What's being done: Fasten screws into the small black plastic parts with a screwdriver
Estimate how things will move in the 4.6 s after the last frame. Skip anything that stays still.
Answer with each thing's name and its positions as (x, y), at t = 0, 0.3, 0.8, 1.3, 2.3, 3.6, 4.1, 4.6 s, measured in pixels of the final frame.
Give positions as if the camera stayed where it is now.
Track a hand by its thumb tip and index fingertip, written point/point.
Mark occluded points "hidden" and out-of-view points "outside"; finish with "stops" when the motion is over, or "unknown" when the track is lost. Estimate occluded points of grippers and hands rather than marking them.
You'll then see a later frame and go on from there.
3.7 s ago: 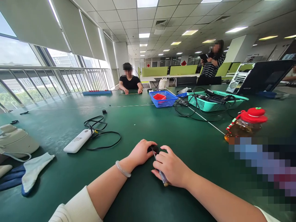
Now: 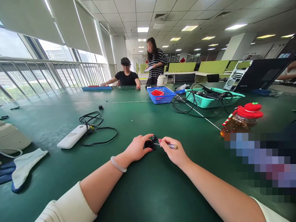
small screwdriver: (168, 146) (170, 147) (165, 151) (168, 145) (168, 141) (173, 140) stops
black plastic housing: (150, 143) (150, 144) (150, 143) (151, 142) (151, 141) (95, 169) (63, 169) (63, 169)
small round black plastic insert: (155, 138) (156, 139) (156, 139) (156, 139) (156, 139) hidden (44, 160) (45, 161)
left hand: (151, 150)/(154, 136) (152, 151)/(154, 137) (153, 150)/(154, 137) (152, 148)/(155, 137) (151, 145)/(152, 138) (94, 172)/(100, 166) (46, 161)/(48, 154) (46, 161)/(49, 155)
right hand: (160, 140)/(163, 149) (162, 139)/(166, 151) (156, 148)/(159, 156) (161, 140)/(162, 148) (162, 138)/(161, 142) (169, 131)/(168, 141) stops

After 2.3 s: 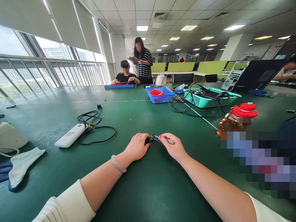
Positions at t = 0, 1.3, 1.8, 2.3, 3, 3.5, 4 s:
black plastic housing: (149, 139) (93, 167) (60, 168) (60, 168) (63, 166) (59, 168) hidden
small round black plastic insert: (154, 138) hidden (41, 159) (42, 160) hidden hidden hidden
left hand: (149, 144)/(150, 137) (92, 170)/(99, 164) (43, 160)/(46, 153) (43, 160)/(46, 154) (59, 165)/(67, 158) (56, 170)/(57, 159) unknown
right hand: (160, 136)/(159, 140) (166, 130)/(166, 140) (165, 130)/(164, 141) (165, 131)/(164, 141) (164, 132)/(164, 142) stops

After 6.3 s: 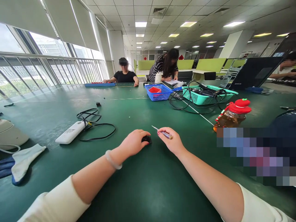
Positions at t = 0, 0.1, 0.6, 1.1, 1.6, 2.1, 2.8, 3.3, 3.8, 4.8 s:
small screwdriver: (163, 133) (163, 132) (159, 148) (157, 152) (155, 152) (155, 154) (157, 150) (158, 146) (164, 136) (162, 140)
right hand: (157, 133)/(158, 133) (158, 132)/(158, 132) (152, 146)/(154, 150) (150, 148)/(153, 152) (149, 150)/(154, 153) (148, 152)/(152, 154) (149, 146)/(153, 150) (150, 144)/(153, 147) (156, 134)/(158, 138) (155, 136)/(157, 144)

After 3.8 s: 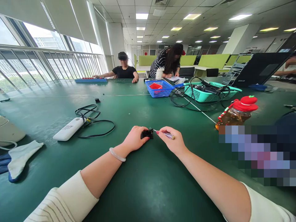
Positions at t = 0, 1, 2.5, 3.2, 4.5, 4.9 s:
black plastic housing: (147, 134) (147, 134) (148, 134) (148, 135) (144, 146) (75, 158)
left hand: (148, 137)/(149, 131) (148, 138)/(148, 132) (149, 138)/(150, 131) (143, 130)/(146, 129) (147, 149)/(150, 146) (81, 160)/(87, 154)
right hand: (157, 131)/(159, 135) (157, 133)/(159, 141) (156, 134)/(158, 141) (161, 129)/(159, 128) (164, 129)/(160, 131) (163, 129)/(159, 131)

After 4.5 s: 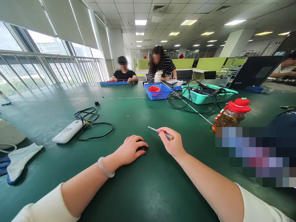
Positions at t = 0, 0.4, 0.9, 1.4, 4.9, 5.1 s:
black plastic housing: (142, 149) (74, 161) (61, 161) (61, 160) hidden (68, 162)
left hand: (144, 151)/(148, 148) (79, 163)/(86, 157) (58, 155)/(58, 149) (51, 155)/(56, 147) unknown

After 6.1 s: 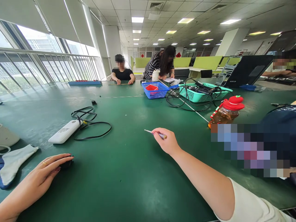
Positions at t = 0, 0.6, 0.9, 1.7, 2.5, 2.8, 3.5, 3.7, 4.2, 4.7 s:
small screwdriver: (157, 133) (157, 133) (157, 134) (160, 136) (155, 147) (154, 149) (151, 152) (152, 151) (153, 150) (154, 147)
black plastic housing: (66, 163) (65, 164) (95, 153) (145, 134) stops
right hand: (155, 133)/(152, 135) (154, 133)/(151, 135) (154, 133)/(151, 135) (153, 133)/(155, 139) (150, 143)/(149, 146) (148, 144)/(149, 146) (146, 155)/(151, 152) (145, 151)/(151, 150) (143, 153)/(150, 150) (148, 144)/(151, 148)

